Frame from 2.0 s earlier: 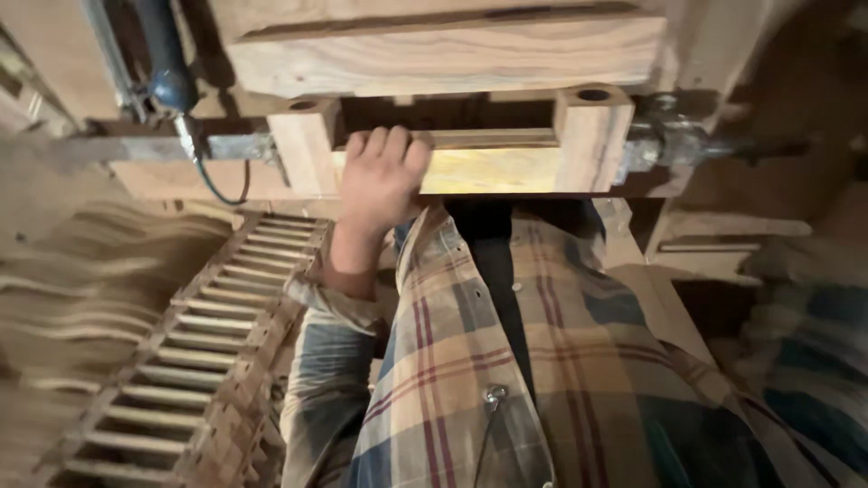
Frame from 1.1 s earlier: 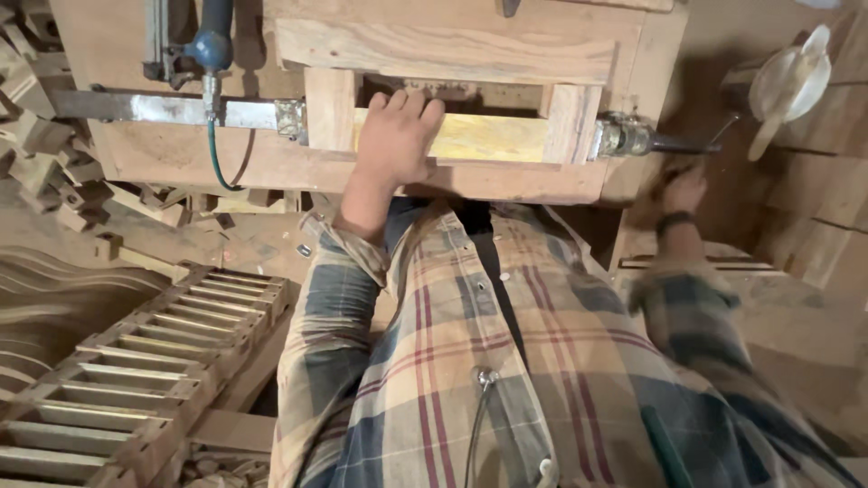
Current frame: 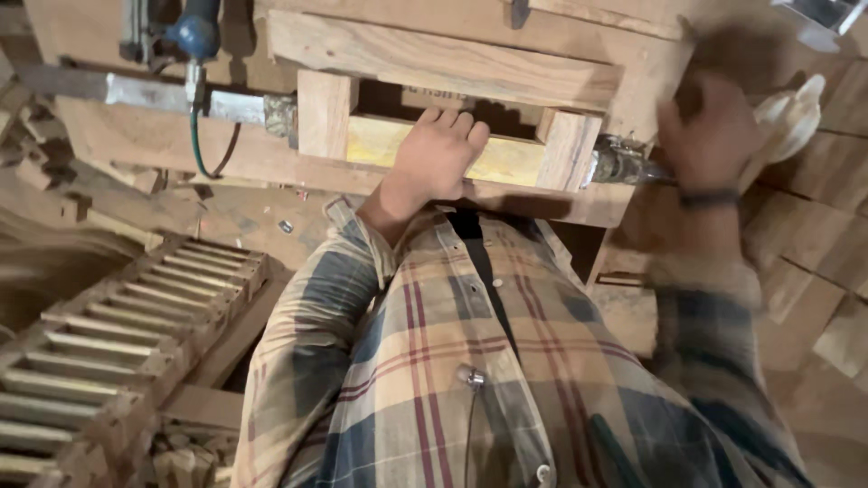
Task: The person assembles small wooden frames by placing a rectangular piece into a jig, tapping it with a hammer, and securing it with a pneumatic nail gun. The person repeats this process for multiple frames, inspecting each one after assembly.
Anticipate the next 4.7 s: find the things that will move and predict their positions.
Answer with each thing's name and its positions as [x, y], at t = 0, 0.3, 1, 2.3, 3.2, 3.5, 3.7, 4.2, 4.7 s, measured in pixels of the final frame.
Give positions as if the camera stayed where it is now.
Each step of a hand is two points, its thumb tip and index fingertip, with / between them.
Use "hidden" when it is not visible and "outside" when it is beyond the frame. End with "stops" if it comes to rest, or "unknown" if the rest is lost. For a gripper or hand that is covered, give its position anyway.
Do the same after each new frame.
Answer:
wooden frame with yellow rail and two end blocks: [445, 149] [446, 148] [458, 135] [458, 130] [465, 127] [464, 131] [466, 127] [467, 126] [454, 127]
wooden-handled hammer: [597, 14] [574, 2] hidden [587, 167] [556, 199] [585, 206] [570, 182] [558, 227] [508, 201]
left hand: [467, 187]/[471, 143] [467, 177]/[473, 139] [479, 165]/[490, 127] [480, 169]/[491, 122] [483, 167]/[492, 122] [484, 166]/[491, 123] [482, 162]/[497, 119] [482, 162]/[494, 121] [384, 151]/[368, 67]
right hand: [669, 101]/[698, 76] [596, 8]/outside [613, 227]/[613, 231] [568, 202]/[577, 197] [576, 245]/[579, 247] [575, 234]/[598, 234] [556, 216]/[578, 218] [555, 250]/[571, 240] [506, 223]/[522, 223]

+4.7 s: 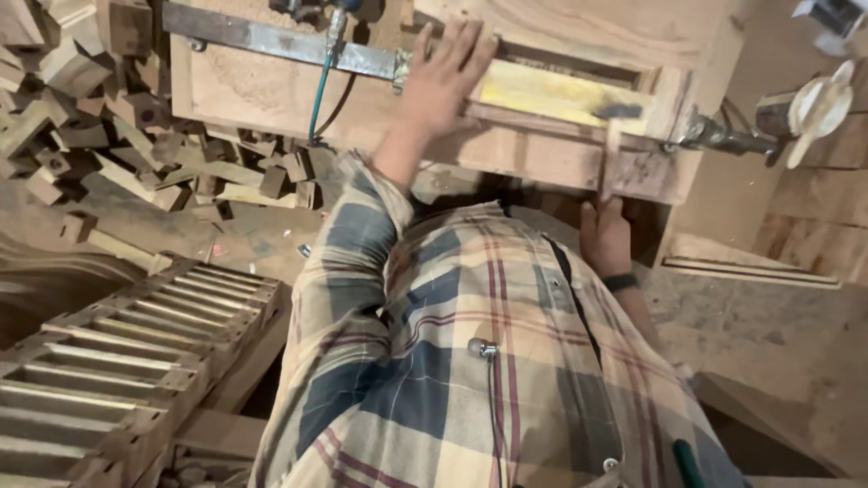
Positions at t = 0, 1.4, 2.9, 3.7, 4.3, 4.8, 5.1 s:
wooden-handled hammer: [610, 160] [531, 146] [535, 164] [601, 196] [630, 163] [598, 134] [588, 147]
left hand: [477, 127]/[485, 37] [476, 107]/[460, 30] [434, 108]/[475, 11] [429, 115]/[465, 17] [428, 115]/[466, 17] [450, 121]/[469, 16] [432, 116]/[469, 21]
right hand: [584, 202]/[599, 203] [548, 189]/[554, 170] [572, 174]/[581, 173] [607, 202]/[625, 201] [620, 206]/[637, 203] [574, 184]/[590, 177] [576, 203]/[589, 195]

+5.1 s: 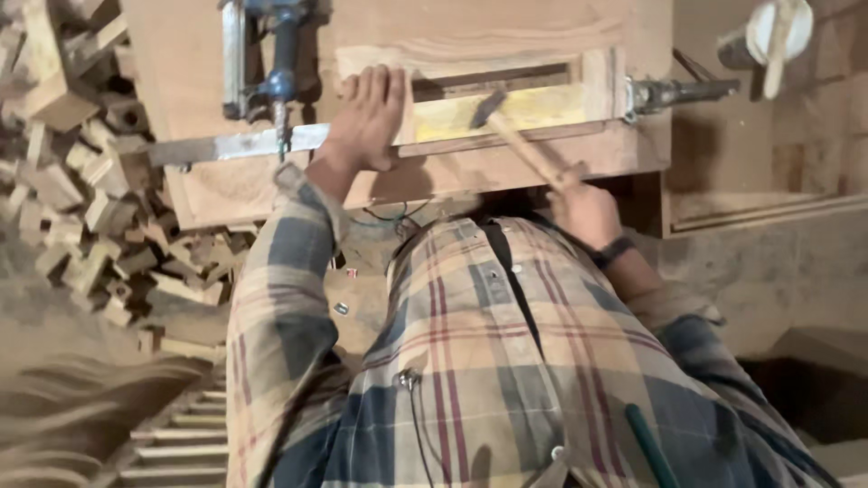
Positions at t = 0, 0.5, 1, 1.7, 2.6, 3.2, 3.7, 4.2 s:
wooden-handled hammer: [526, 146] [590, 91] [485, 31] stops
blue pneumatic nail gun: [269, 47] [269, 47] [265, 40] [509, 92] [445, 120] [446, 109] [461, 106] [662, 142]
left hand: [392, 159]/[394, 70] [396, 156]/[396, 66] [335, 85]/[279, 21] [478, 182]/[472, 157] [493, 147]/[499, 129] [494, 145]/[496, 110] [496, 167]/[503, 152] outside
right hand: [555, 195]/[566, 184] [594, 135]/[610, 122] [564, 139]/[571, 125] [549, 76]/[545, 61] [456, 128]/[466, 106] [453, 113]/[457, 90] [462, 107]/[457, 83] [662, 139]/[665, 135]

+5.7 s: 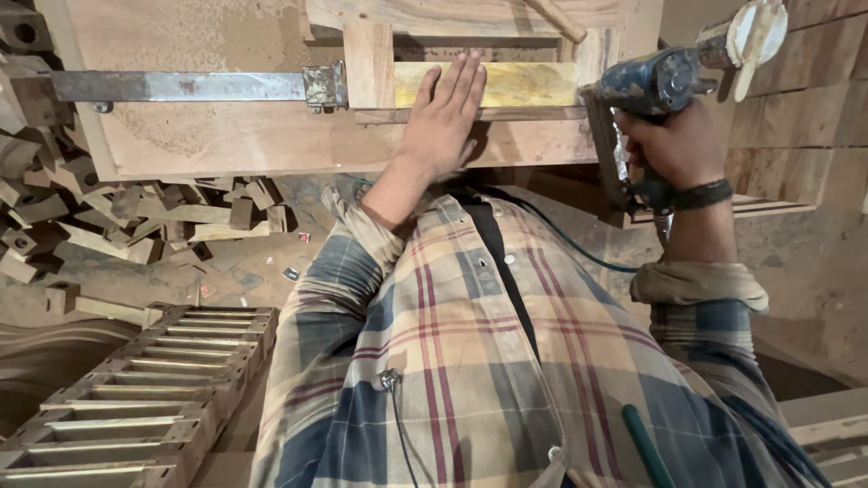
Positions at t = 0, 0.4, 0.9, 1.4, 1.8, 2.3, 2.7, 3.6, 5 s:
wooden frame with yellow rail and two end blocks: [481, 84] [484, 84] [483, 84] [483, 84] [465, 76] [487, 81] [471, 91] [439, 102] outside
dark wooden spacer jig with pale strip: [488, 115] [488, 115] [488, 115] [488, 115] [488, 115] [488, 115] hidden hidden [586, 74]
blue pneumatic nail gun: [644, 115] [640, 112] [641, 120] [642, 133] [553, 74] outside outside stops
metal clamp screw with crank handle: [708, 85] [708, 85] [708, 85] [708, 85] [708, 85] [708, 85] [695, 82] [679, 89] [719, 79]
left hand: [471, 139]/[477, 65] [473, 135]/[477, 64] [474, 135]/[478, 66] [474, 141]/[478, 67] [446, 187]/[451, 163] [246, 117]/[246, 97] [506, 92]/[488, 59] [529, 88]/[507, 67] [558, 44]/outside
right hand: [620, 116]/[627, 125] [617, 109]/[623, 112] [618, 118]/[627, 129] [620, 132]/[624, 138] [545, 68]/[545, 53] [464, 122]/[471, 92] [682, 64]/[694, 58] [696, 44]/[689, 40] [545, 128]/[546, 55]

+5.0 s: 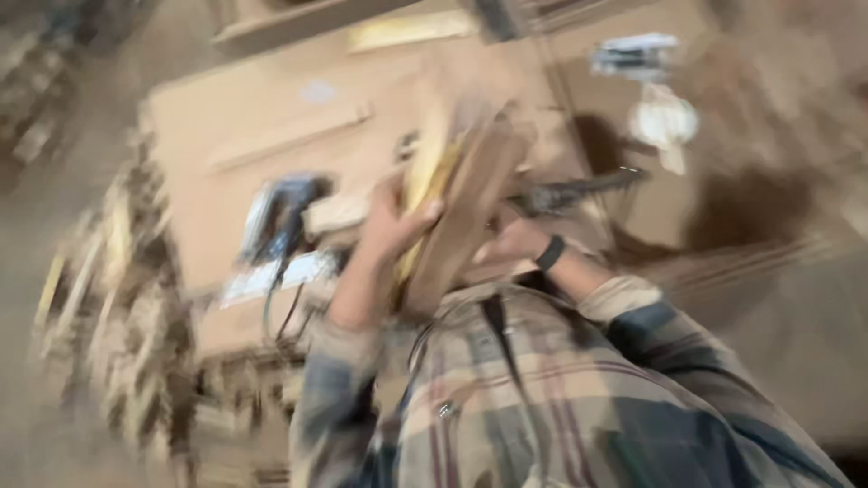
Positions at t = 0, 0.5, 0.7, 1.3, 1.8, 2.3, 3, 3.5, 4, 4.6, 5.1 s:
wooden frame with yellow rail and two end blocks: [427, 169] [313, 168] [250, 150] [308, 200] [327, 198] [326, 207] [248, 235] [247, 245] [260, 246] [278, 242] [182, 257]
dark wooden spacer jig with pale strip: [468, 217] [340, 178] [332, 196] [460, 188] [456, 195] [401, 128] stops
left hand: [434, 207]/[429, 179] [271, 157]/[326, 164] [206, 178]/[257, 170] [242, 195]/[247, 172] [270, 195]/[292, 175] [266, 197]/[289, 178] [239, 218]/[259, 194] [246, 234]/[287, 203] [271, 230]/[296, 204] [293, 253]/[275, 227] unknown
right hand: [482, 254]/[468, 204] [355, 225]/[346, 179] [366, 227]/[384, 162] [461, 206]/[487, 174] [442, 216]/[467, 176] [419, 211]/[406, 183] [307, 317]/[289, 275] [312, 323]/[305, 276] [323, 325]/[317, 278] [368, 319]/[344, 290] [403, 297]/[402, 287]

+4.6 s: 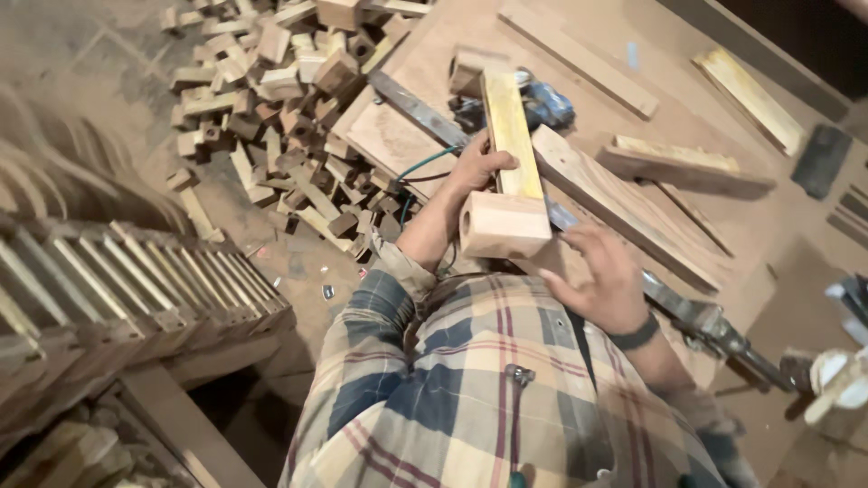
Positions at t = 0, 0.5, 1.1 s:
wooden frame with yellow rail and two end blocks: [509, 136] [447, 66] outside
right hand: [547, 268]/[568, 233] [549, 275]/[552, 267] [609, 306]/[615, 307]

